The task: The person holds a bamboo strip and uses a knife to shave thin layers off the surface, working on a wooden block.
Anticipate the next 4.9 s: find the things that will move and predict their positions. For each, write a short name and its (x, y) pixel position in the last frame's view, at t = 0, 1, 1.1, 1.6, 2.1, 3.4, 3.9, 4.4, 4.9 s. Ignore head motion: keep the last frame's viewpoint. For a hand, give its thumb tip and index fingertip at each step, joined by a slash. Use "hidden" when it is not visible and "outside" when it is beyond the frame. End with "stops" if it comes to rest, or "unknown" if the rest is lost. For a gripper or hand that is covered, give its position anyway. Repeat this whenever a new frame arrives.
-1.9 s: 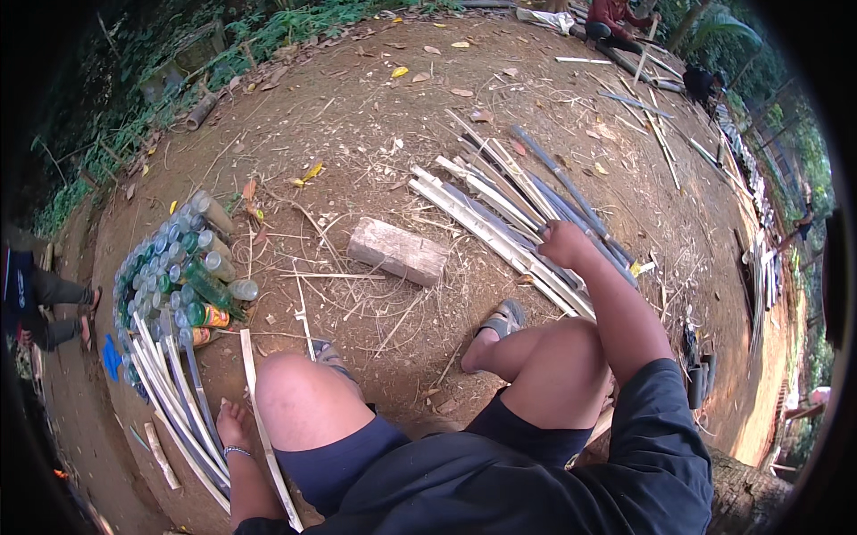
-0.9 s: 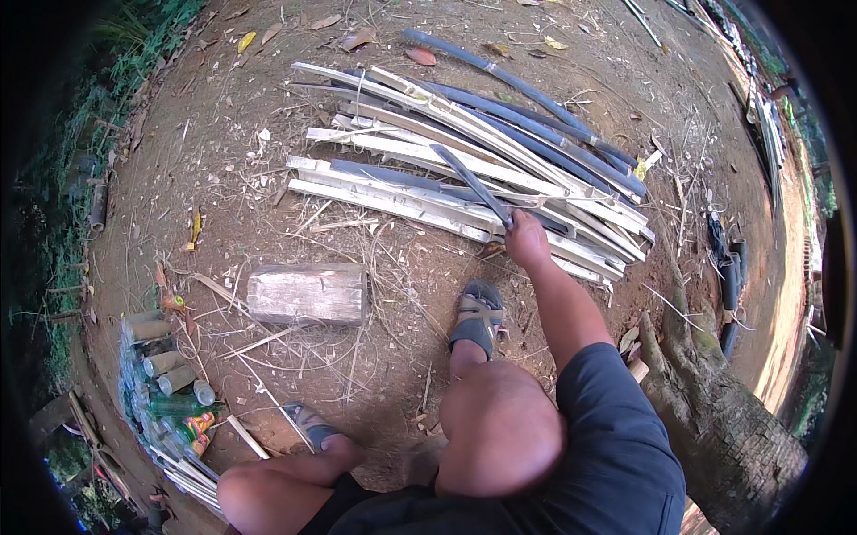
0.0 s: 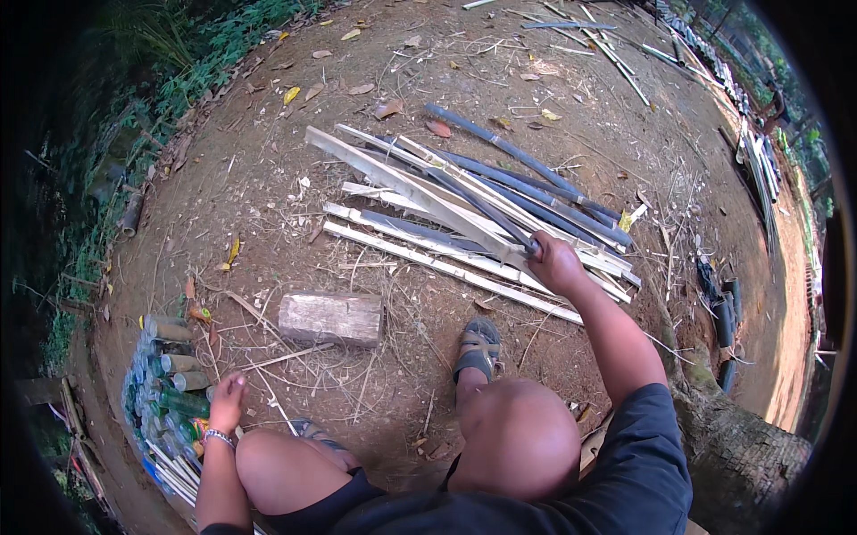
long knife with reddish handle: (489, 214) outside (582, 85) (508, 285) (470, 304) (325, 392) (258, 434) outside outside
flat bamboo strip with dark back: (435, 205) (161, 369) (145, 389) (136, 394) (140, 409) (119, 449) (136, 504) outside outside
left hand: (240, 380)/(245, 378) (81, 450)/(86, 426) (80, 469)/(85, 444) unknown
right hand: (533, 259)/(537, 247) (497, 213)/(530, 187) (523, 282)/(552, 255) (484, 414)/(504, 393) (462, 411)/(478, 392) (387, 458)/(408, 441) (335, 499)/(345, 475) outside outside

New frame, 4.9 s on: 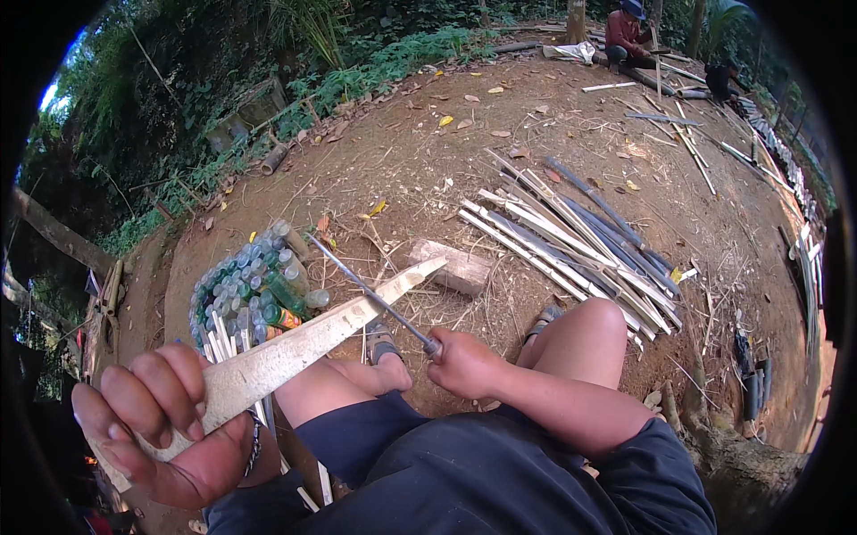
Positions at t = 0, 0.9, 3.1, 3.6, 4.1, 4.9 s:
long knife with reddish handle: (378, 300) (401, 287) (357, 273) (452, 267) (459, 281) (420, 238)
flat bamboo strip with dark back: (301, 344) (329, 320) hidden hidden (327, 239) (299, 252)
left hand: (119, 445)/(135, 439) (103, 420)/(135, 434) unknown
right hand: (427, 367)/(433, 354) (430, 346)/(438, 334) (420, 314)/(418, 305) (462, 304)/(468, 303) (470, 319)/(473, 321) (451, 292)/(455, 288)

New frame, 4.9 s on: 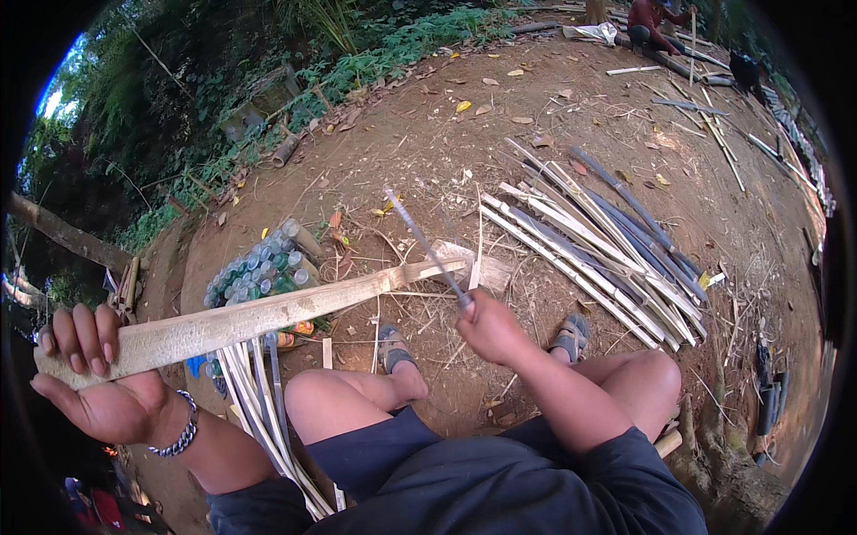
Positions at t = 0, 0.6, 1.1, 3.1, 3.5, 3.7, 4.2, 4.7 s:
long knife with reddish handle: (431, 254) (330, 323) (415, 279) (445, 272) (473, 282) (462, 278) (307, 327) (356, 324)
flat bamboo strip with dark back: (274, 313) (305, 351) (310, 332) hidden hidden (296, 299) (281, 352) (281, 359)
left hand: (44, 391)/(56, 346) (73, 469)/(94, 455) (65, 438)/(85, 433) unknown
right hand: (465, 316)/(470, 310) (412, 365)/(412, 353) (441, 332)/(448, 323) (474, 312)/(476, 308) (483, 318)/(487, 317) (469, 312)/(475, 313) (389, 370)/(394, 359) (413, 384)/(417, 372)

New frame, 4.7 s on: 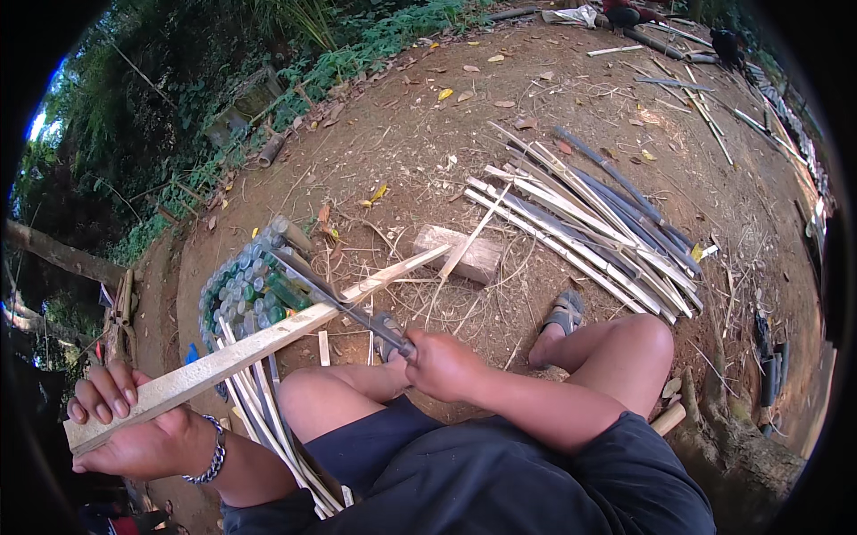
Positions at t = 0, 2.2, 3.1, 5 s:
long knife with reddish handle: (345, 306) (453, 258) (362, 277) (447, 257)
flat bamboo strip with dark back: (270, 340) hidden (301, 328) hidden
right hand: (407, 363)/(410, 350) (470, 295)/(473, 296) (420, 333)/(421, 323) (455, 297)/(457, 293)

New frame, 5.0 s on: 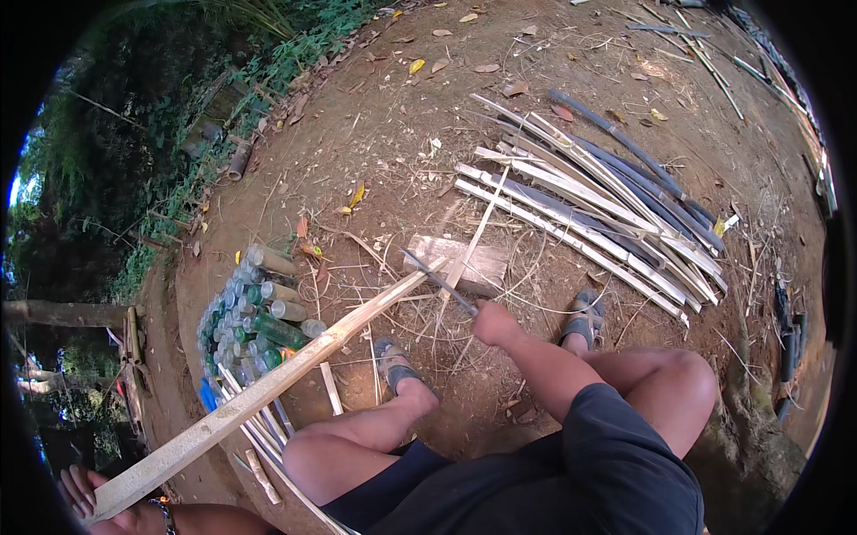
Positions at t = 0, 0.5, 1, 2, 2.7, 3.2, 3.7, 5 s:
long knife with reddish handle: (443, 284) (452, 281) (462, 278) (289, 385) (260, 435) (325, 371) (275, 415) (405, 303)
flat bamboo strip with dark back: hidden hidden hidden (257, 479) (256, 496) (259, 464) (255, 471) (265, 432)
right hand: (459, 332)/(460, 324) (477, 319)/(482, 311) (473, 321)/(479, 316) (394, 425)/(396, 412) (388, 460)/(388, 446) (400, 436)/(400, 417) (378, 460)/(379, 444) (428, 371)/(427, 354)

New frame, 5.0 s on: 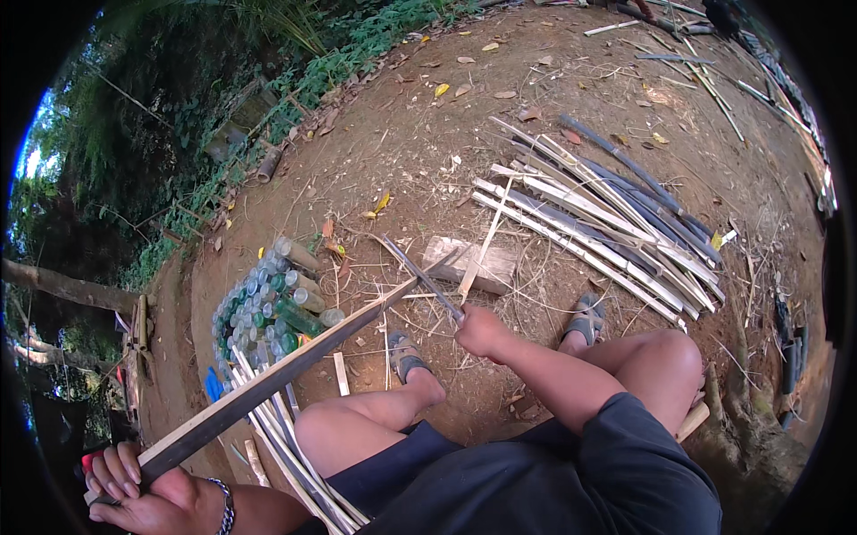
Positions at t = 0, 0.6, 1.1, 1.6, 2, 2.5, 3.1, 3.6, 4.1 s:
long knife with reddish handle: (426, 280) (463, 267) (479, 268) (292, 359) (358, 306) (422, 276) (482, 274) (464, 255) (259, 380)
flat bamboo strip with dark back: (295, 361) (302, 327) (285, 333) (277, 382) (295, 367) (297, 349) (300, 334) (257, 355) (263, 403)
right hand: (442, 341)/(441, 327) (477, 305)/(476, 297) (487, 305)/(494, 306) (402, 390)/(399, 372) (431, 358)/(430, 344) (465, 318)/(466, 311) (499, 302)/(502, 299) (470, 310)/(472, 309) (364, 415)/(367, 397)

